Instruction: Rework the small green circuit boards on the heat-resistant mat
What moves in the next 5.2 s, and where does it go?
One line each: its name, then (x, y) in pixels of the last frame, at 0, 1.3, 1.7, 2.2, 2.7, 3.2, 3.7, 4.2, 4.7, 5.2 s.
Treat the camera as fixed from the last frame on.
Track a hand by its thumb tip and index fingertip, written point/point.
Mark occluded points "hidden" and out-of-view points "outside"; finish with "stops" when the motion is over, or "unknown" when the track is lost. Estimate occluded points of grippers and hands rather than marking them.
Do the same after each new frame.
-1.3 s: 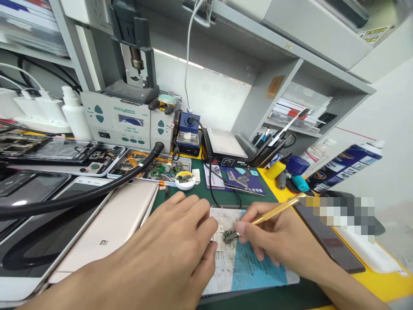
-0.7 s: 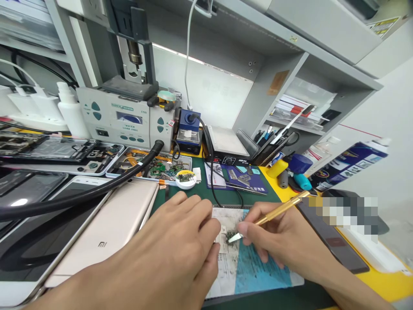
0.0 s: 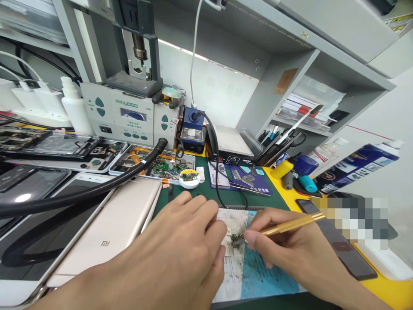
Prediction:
gold-handled craft knife: (277, 230) (285, 223) (283, 226) (283, 226) (283, 226) (282, 226) (284, 228) (285, 230) stops
right hand: (241, 232)/(251, 245) (244, 235)/(259, 241) (244, 238)/(257, 240) (244, 240)/(257, 240) (244, 239)/(259, 243) (245, 236)/(257, 242) (247, 236)/(259, 245) (247, 237)/(259, 248) (248, 232)/(264, 239) (249, 240)/(262, 243)

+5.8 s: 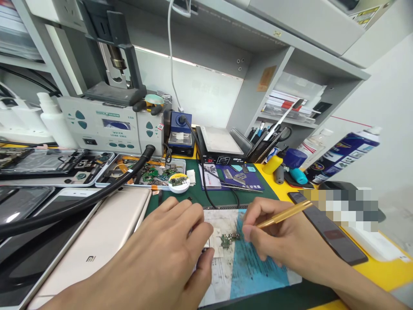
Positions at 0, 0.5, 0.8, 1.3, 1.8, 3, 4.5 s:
gold-handled craft knife: (274, 220) (279, 203) (278, 211) (278, 213) (280, 214) (284, 212) (272, 232)
left hand: (209, 241)/(206, 251) (209, 243)/(204, 252) (208, 242)/(203, 253) (208, 243)/(203, 254) (207, 241)/(207, 252) (206, 245)/(205, 254) (210, 248)/(204, 262)
right hand: (238, 233)/(251, 236) (242, 210)/(252, 227) (239, 222)/(253, 234) (241, 228)/(255, 236) (243, 216)/(254, 235) (247, 213)/(257, 233) (237, 236)/(238, 246)

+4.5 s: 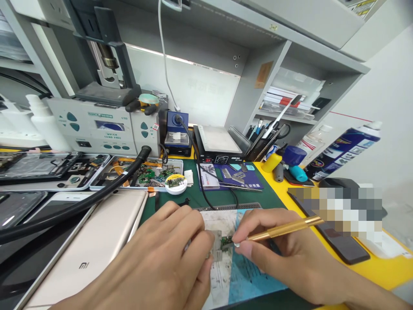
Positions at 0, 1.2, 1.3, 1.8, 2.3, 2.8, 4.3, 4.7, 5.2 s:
gold-handled craft knife: (271, 233) (271, 232) (271, 232) (272, 230) (271, 231) (270, 229) (269, 230) (284, 243) (295, 249)
left hand: (207, 251)/(201, 266) (205, 252)/(208, 261) (206, 251)/(208, 260) (218, 252)/(215, 245) (209, 250)/(210, 255) (205, 246)/(204, 259) (216, 253)/(213, 246) (209, 251)/(203, 263) (222, 260)/(212, 254)
right hand: (235, 239)/(236, 248) (237, 241)/(239, 252) (238, 241)/(242, 253) (240, 236)/(242, 244) (237, 239)/(241, 249) (237, 236)/(243, 248) (237, 239)/(241, 249) (242, 247)/(244, 259) (244, 249)/(241, 258)

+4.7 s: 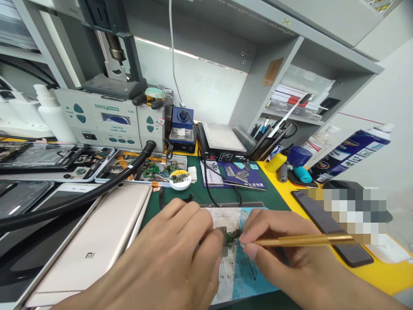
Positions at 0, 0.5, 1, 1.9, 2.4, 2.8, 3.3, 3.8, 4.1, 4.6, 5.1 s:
gold-handled craft knife: (290, 242) (302, 249) (301, 250) (305, 266) (300, 274) (302, 271) (302, 272) (302, 268) (303, 268) (304, 260) (304, 263)
left hand: (213, 247)/(207, 258) (226, 256)/(217, 250) (217, 249)/(207, 259) (220, 252)/(210, 261) (220, 248)/(208, 259) (220, 249)/(210, 259) (225, 252)/(213, 250) (225, 253)/(213, 255) (227, 252)/(214, 253) (222, 251)/(211, 262) (221, 255)/(210, 266)
right hand: (247, 245)/(249, 256) (248, 247)/(246, 255) (248, 249)/(244, 256) (246, 255)/(242, 257) (246, 258)/(242, 261) (245, 254)/(241, 254) (247, 254)/(242, 257) (245, 252)/(241, 255) (246, 251)/(241, 252) (249, 245)/(243, 250) (247, 250)/(242, 252)

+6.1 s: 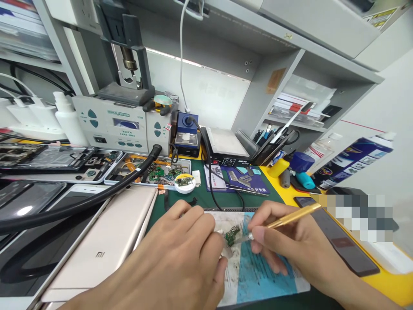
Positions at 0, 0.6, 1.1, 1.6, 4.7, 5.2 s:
gold-handled craft knife: (279, 224) (282, 216) (288, 217) (293, 211) hidden (304, 208)
left hand: (223, 247)/(214, 255) (227, 251)/(224, 244) (231, 238)/(236, 259) (226, 233)/(234, 243) unknown
right hand: (245, 233)/(253, 234) (250, 220)/(250, 227) (261, 218)/(260, 229) (265, 212)/(265, 225) unknown

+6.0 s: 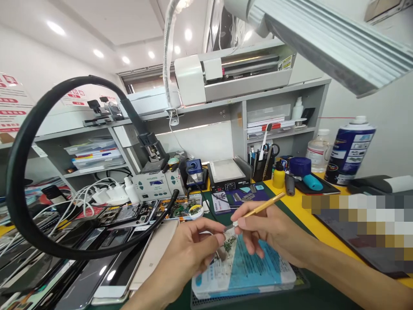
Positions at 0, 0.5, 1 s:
left hand: (230, 231)/(226, 233) (230, 228)/(226, 231) (228, 219)/(226, 220)
right hand: (235, 221)/(236, 224) (236, 217)/(234, 219) (237, 210)/(232, 210)

